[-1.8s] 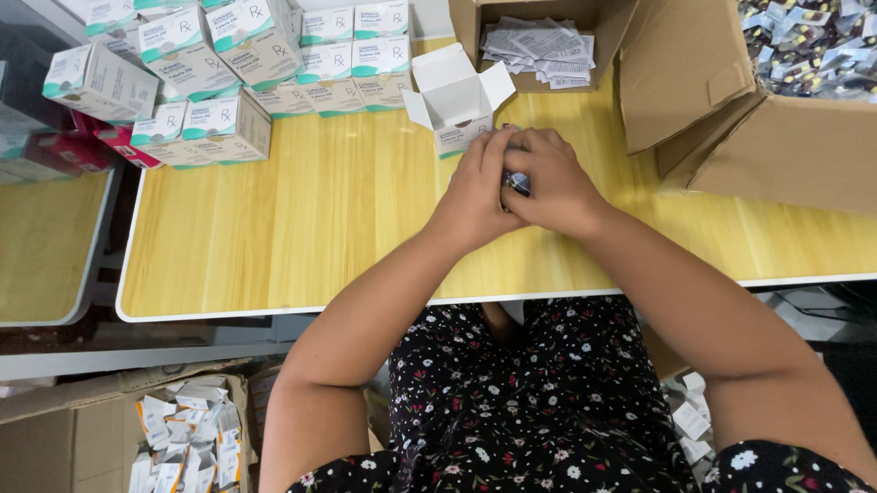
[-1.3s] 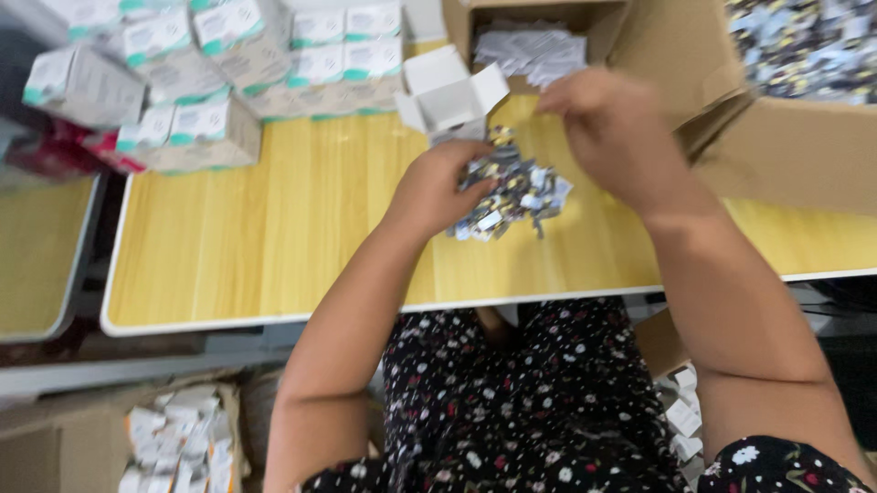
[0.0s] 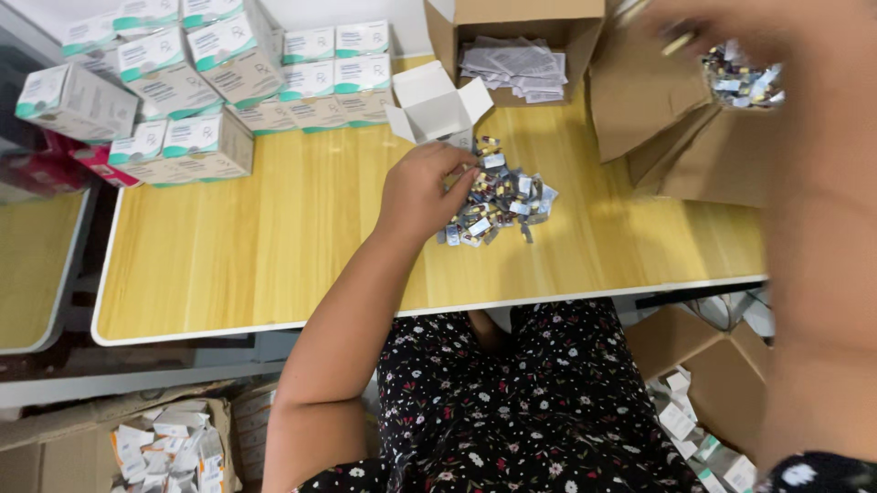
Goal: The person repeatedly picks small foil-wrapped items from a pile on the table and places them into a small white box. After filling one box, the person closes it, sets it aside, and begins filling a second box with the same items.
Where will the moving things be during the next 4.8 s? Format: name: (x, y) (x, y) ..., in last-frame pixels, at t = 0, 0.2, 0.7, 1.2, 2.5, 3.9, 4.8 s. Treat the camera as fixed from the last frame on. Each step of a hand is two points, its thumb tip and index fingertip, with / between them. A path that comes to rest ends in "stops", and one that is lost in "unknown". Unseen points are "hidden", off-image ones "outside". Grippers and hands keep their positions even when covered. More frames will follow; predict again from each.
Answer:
small bunch of foil-wrapped capsules: (677, 38) (518, 120) (475, 164) hidden hidden hidden hidden
left hand: (475, 171)/(472, 163) (471, 169)/(471, 157) (450, 192)/(449, 163) (449, 194)/(445, 182) (422, 181)/(425, 176) (417, 180)/(418, 175) (432, 169)/(434, 164)
right hand: (627, 60)/(623, 37) (513, 147)/(510, 130) (471, 182)/(457, 155) (485, 166)/(459, 141) (454, 161)/(449, 147) (453, 181)/(452, 175) (457, 164)/(451, 149)

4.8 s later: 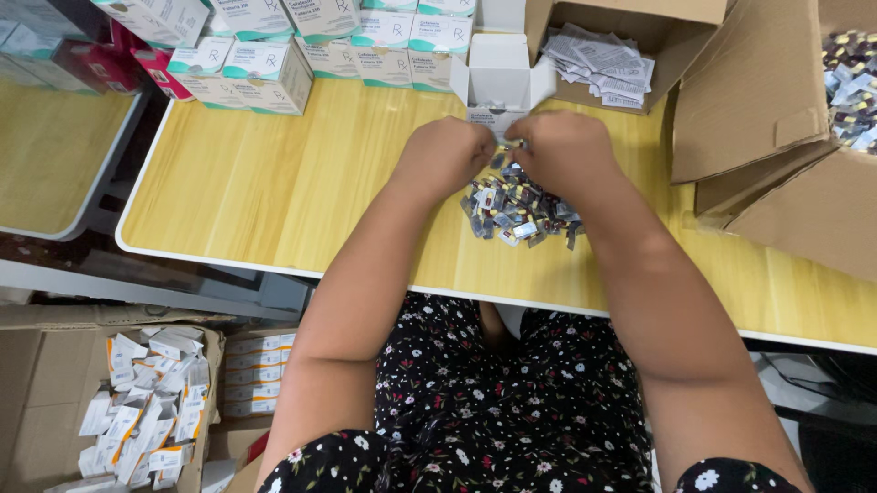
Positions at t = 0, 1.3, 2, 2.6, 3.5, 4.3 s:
left hand: (485, 154)/(488, 149) (476, 135)/(478, 129) (472, 188)/(483, 170) (468, 187)/(470, 181) (498, 106)/(499, 92) (493, 161)/(495, 153)
right hand: (513, 155)/(510, 138) (506, 184)/(508, 172) (541, 130)/(535, 122) (518, 145)/(516, 132) (532, 168)/(537, 147) (535, 177)/(532, 160)

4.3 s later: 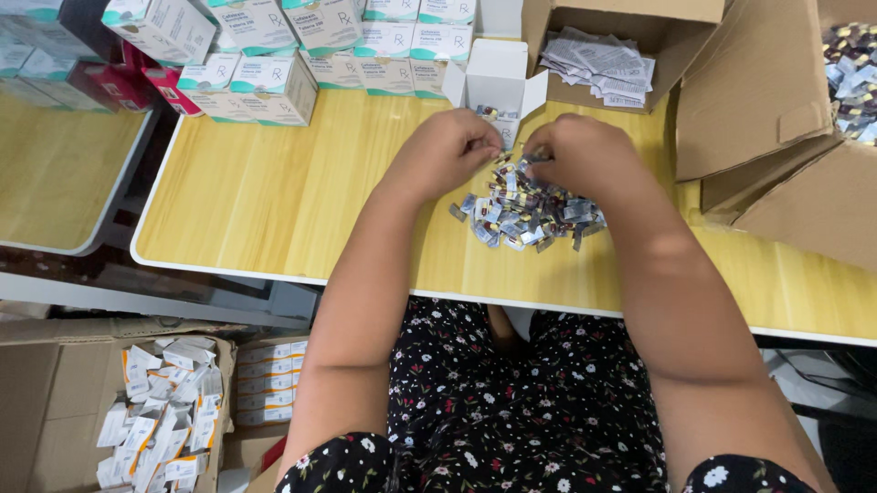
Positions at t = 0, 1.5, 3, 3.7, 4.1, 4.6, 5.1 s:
small white open box: (495, 95) (504, 90) (509, 82) stops
foil-wrapped capsule: hidden hidden (509, 165) (503, 86) hidden hidden hidden
foil-wrapped capsule: hidden hidden hidden (533, 163) (526, 77) hidden hidden
foil-wrapped capsule: hidden hidden hidden (493, 165) (495, 163) (510, 94) hidden
left hand: (492, 161)/(494, 154) (476, 127)/(475, 96) (477, 177)/(477, 161) (492, 95)/(494, 66) (484, 170)/(488, 149) (499, 105)/(500, 79) (506, 181)/(518, 155)
right hand: (536, 175)/(532, 159) (521, 139)/(521, 115) (522, 137)/(529, 129) (538, 182)/(539, 160) (534, 99)/(549, 76) (531, 175)/(527, 167) (549, 100)/(549, 84)

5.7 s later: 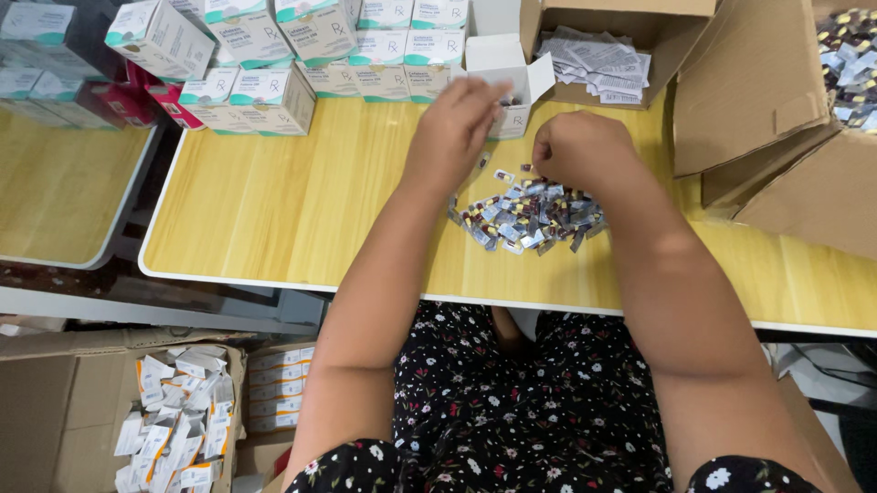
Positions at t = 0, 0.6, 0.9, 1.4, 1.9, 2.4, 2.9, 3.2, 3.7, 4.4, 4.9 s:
foil-wrapped capsule: hidden hidden hidden hidden hidden (511, 183) (508, 166) (502, 95) hidden hidden hidden
left hand: (496, 110)/(504, 90) (482, 169)/(475, 160) (486, 172)/(482, 159) (500, 135)/(494, 131) (512, 223)/(515, 188) (505, 195)/(514, 178) (499, 177)/(496, 165) (493, 101)/(488, 69) (492, 208)/(503, 177) (492, 125)/(494, 95) (478, 172)/(477, 159)
right hand: (548, 167)/(542, 167) (523, 147)/(519, 142) (510, 183)/(514, 172) (532, 118)/(542, 94) (541, 162)/(537, 158) (538, 167)/(534, 162) (532, 96)/(547, 65) (540, 147)/(540, 139) (525, 155)/(531, 147) (522, 183)/(524, 174) (522, 113)/(533, 89)

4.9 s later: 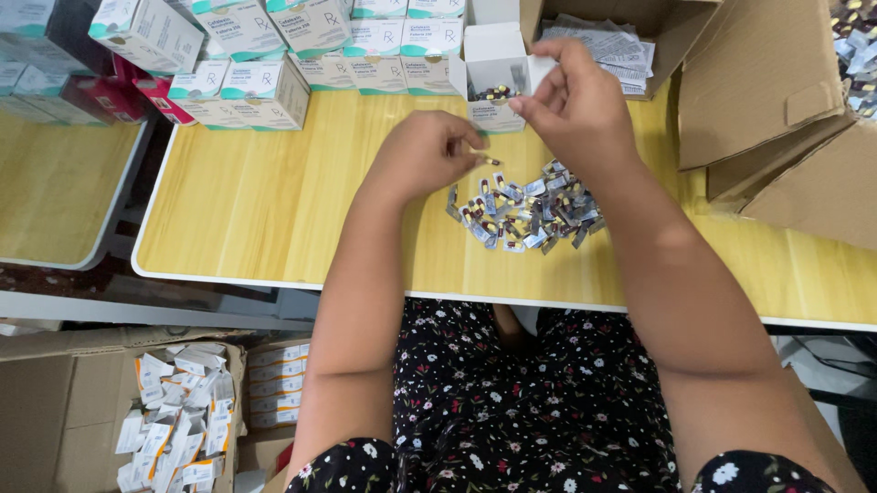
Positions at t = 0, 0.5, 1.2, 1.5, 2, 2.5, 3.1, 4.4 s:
left hand: (476, 164)/(476, 151) (466, 195)/(471, 178) (479, 115)/(479, 101) (496, 168)/(491, 134) (485, 245)/(515, 174) (491, 178)/(494, 166) (482, 95)/(494, 80) (535, 181)/(550, 163)
right hand: (520, 103)/(532, 77) (497, 169)/(500, 158) (558, 139)/(555, 118) (599, 206)/(593, 158) (585, 203)/(583, 170) (547, 167)/(549, 149) (556, 72)/(558, 63) (565, 146)/(556, 137)

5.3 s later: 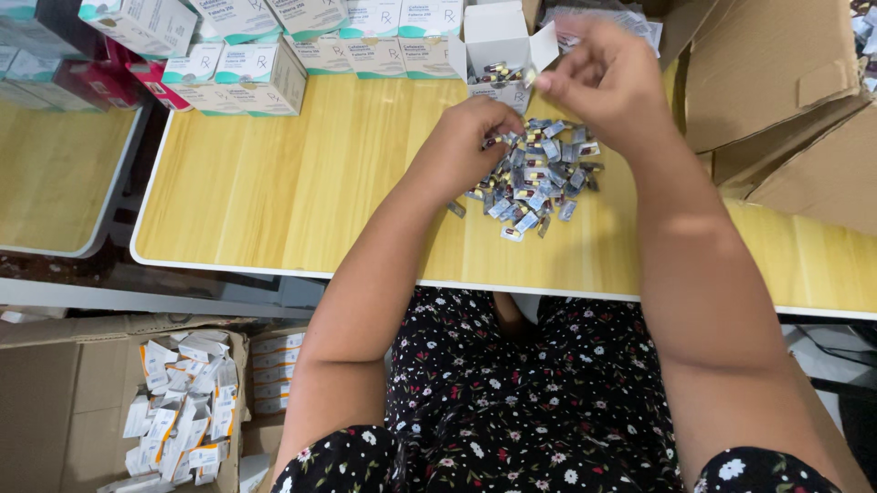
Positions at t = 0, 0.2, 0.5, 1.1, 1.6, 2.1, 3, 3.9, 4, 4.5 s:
left hand: (507, 148)/(517, 126) (504, 133)/(516, 110) (487, 68)/(493, 58) (497, 106)/(508, 83) (494, 152)/(495, 137) (494, 96)/(484, 82) (477, 142)/(475, 138) (490, 148)/(492, 142) (491, 140)/(493, 135) (496, 87)/(491, 72)
right hand: (545, 90)/(556, 55) (552, 74)/(560, 44) (547, 79)/(553, 63) (546, 145)/(540, 106) (532, 131)/(530, 116) (550, 89)/(553, 77) (520, 105)/(520, 102) (512, 96)/(526, 86) (522, 80)/(538, 35) (533, 151)/(529, 128)

